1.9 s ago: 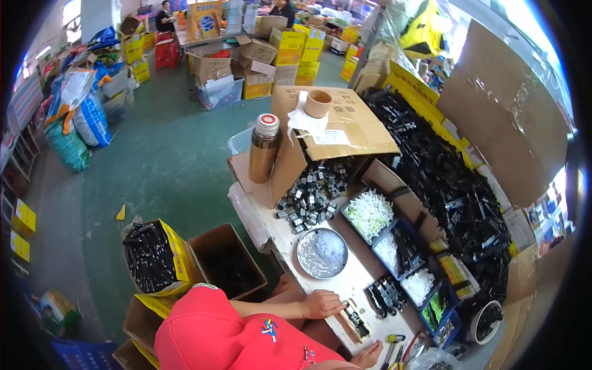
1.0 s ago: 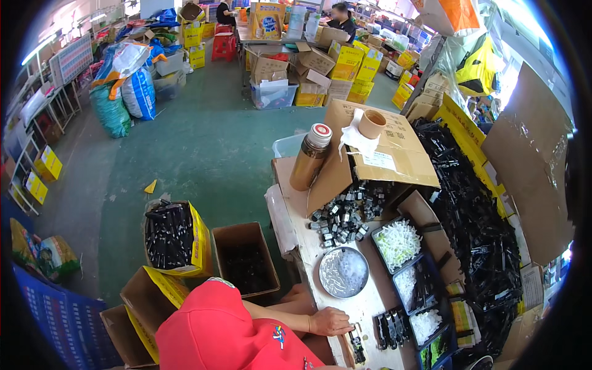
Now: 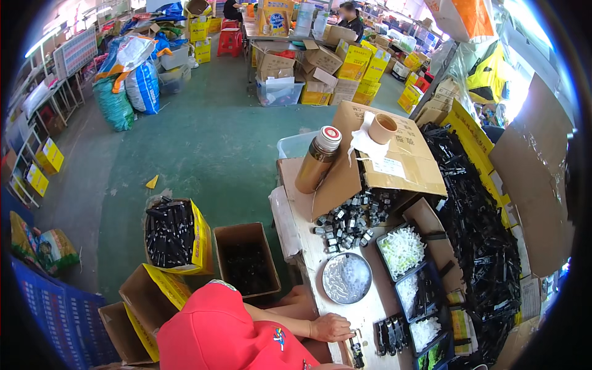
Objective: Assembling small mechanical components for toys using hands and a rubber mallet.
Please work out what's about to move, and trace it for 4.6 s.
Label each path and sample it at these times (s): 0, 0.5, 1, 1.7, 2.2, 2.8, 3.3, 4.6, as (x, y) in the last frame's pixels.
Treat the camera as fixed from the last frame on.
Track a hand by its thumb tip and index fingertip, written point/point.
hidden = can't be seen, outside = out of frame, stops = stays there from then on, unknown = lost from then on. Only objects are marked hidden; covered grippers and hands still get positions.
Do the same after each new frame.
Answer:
thin white plastic stem: hidden hidden hidden hidden hidden hidden (417, 240) (366, 293)

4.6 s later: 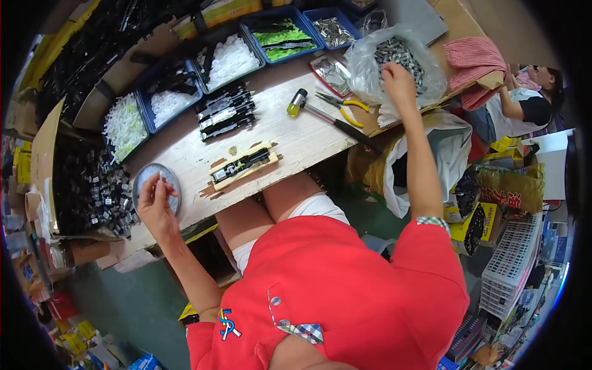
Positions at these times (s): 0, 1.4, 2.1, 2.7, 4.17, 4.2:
small gray metal cylinder: hidden (285, 107) (208, 171) (212, 175) (255, 154) (256, 154)
thin white plastic stem: (162, 178) (154, 196) (192, 186) (203, 183) (243, 160) (243, 160)
left hand: (158, 183)/(156, 174) (154, 202)/(152, 198) (190, 195)/(184, 192) (200, 190)/(196, 188) (245, 168)/(236, 156) (245, 168)/(237, 157)
right hand: (383, 73)/(383, 72) (292, 111)/(284, 91) (219, 172)/(211, 163) (225, 177)/(217, 167) (269, 153)/(265, 147) (270, 153)/(266, 147)

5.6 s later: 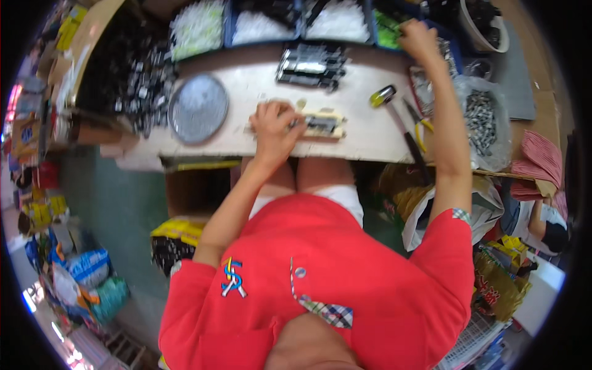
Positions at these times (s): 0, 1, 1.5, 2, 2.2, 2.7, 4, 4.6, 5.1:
yellow-headed mallet with black handle: (405, 133) (405, 133) (405, 131) (379, 140) (361, 144) (359, 144) (332, 122) (403, 144) (403, 143)
black plastic cover shell: (398, 27) (310, 123) (309, 122) (304, 124) (304, 124) (304, 124) (304, 124) (304, 124) (310, 122)
left hand: (305, 128)/(303, 120) (286, 128)/(299, 114) (282, 128)/(301, 119) (280, 126)/(307, 123) (284, 125)/(307, 120) (292, 126)/(306, 122) (303, 148)/(313, 133) (300, 114)/(308, 108) (292, 130)/(299, 115)
right hand: (408, 38)/(409, 33) (357, 121)/(359, 113) (391, 126)/(392, 120) (377, 139)/(377, 128) (359, 144)/(360, 130) (357, 142)/(358, 135) (313, 112)/(312, 105) (388, 130)/(390, 119) unknown

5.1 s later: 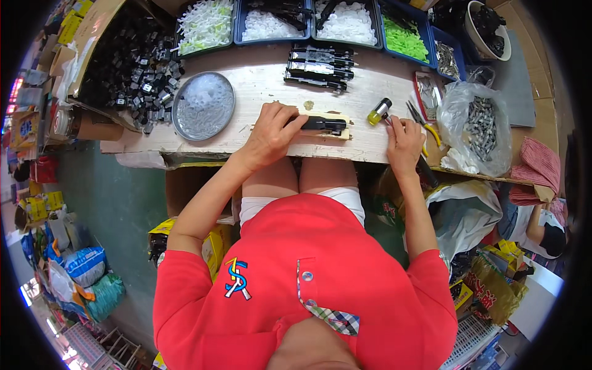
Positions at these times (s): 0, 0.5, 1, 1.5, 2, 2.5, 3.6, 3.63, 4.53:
long black plastic mechanism body: (314, 124) (315, 92) (330, 94) stops
long black plastic mechanism body: hidden hidden (365, 34) (367, 2) (315, 123) (315, 118) (308, 124) stops
black plastic cover shell: (316, 123) (317, 91) (330, 93) stops
small black and silver block: hidden hidden hidden hidden (173, 111) hidden (287, 121) stops
left hand: (296, 131)/(304, 116) (307, 99)/(309, 87) (315, 102)/(291, 60) (288, 91)/(262, 63) (177, 116)/(171, 109) (168, 129)/(166, 127) (283, 114)/(282, 109) (281, 108)/(280, 102) (269, 6)/(264, 7)

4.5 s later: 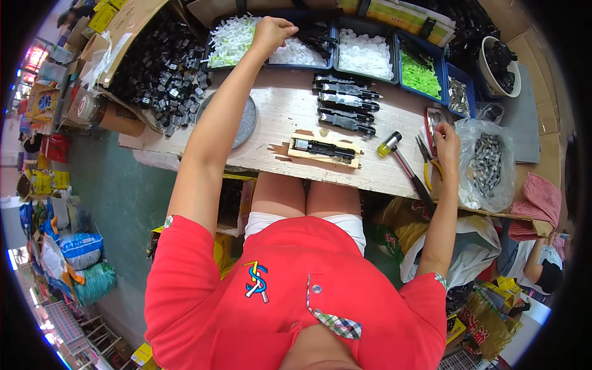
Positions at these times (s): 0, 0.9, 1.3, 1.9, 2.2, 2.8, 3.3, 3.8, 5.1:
small white plastic piece: hidden (316, 155) (318, 156) (315, 152) (318, 143) (312, 138) hidden hidden hidden
left hand: (298, 31)/(293, 30) (317, 160)/(319, 143) (319, 161)/(320, 140) (313, 157)/(316, 144) (315, 148)/(318, 139) (311, 143)/(309, 135) (340, 90)/(340, 88) (353, 43)/(357, 42) (317, 151)/(323, 146)
right hand: (439, 131)/(439, 128) (325, 149)/(325, 149) (324, 150)/(325, 150) (324, 152)/(325, 149) (324, 146)/(325, 143) (323, 142)/(321, 139) (380, 135)/(380, 132) (388, 140)/(388, 138) (326, 139)/(326, 135)

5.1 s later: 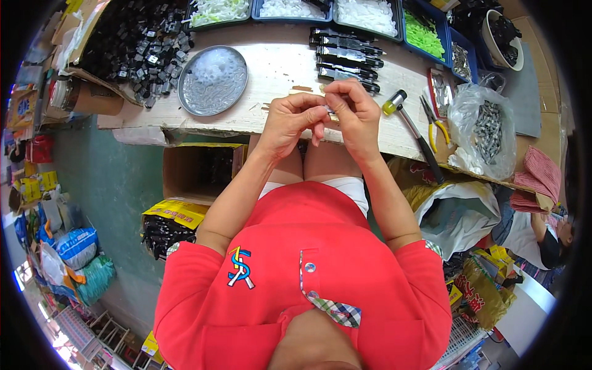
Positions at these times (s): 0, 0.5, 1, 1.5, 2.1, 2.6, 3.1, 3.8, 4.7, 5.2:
small white plastic gear: (329, 111) (330, 94) (320, 101) (311, 110) (311, 110) hidden hidden hidden hidden hidden
small green plastic gear: hidden hidden hidden hidden hidden (344, 88) (329, 110) (335, 119) (334, 130) (336, 132)
left hand: (321, 109)/(327, 103) (323, 97)/(324, 91) (317, 110)/(320, 97) (409, 49)/(406, 42) (434, 30)/(434, 26) (335, 86)/(344, 79) (319, 109)/(330, 102) (324, 116)/(333, 110) (327, 127)/(333, 123) (331, 129)/(336, 123)
right hand: (330, 96)/(330, 91) (339, 105)/(339, 100) (338, 109)/(333, 103) (429, 104)/(428, 100) (440, 98)/(437, 95) (418, 95)/(417, 90) (353, 114)/(344, 105) (346, 120)/(343, 105) (345, 128)/(344, 118) (345, 129)/(343, 123)

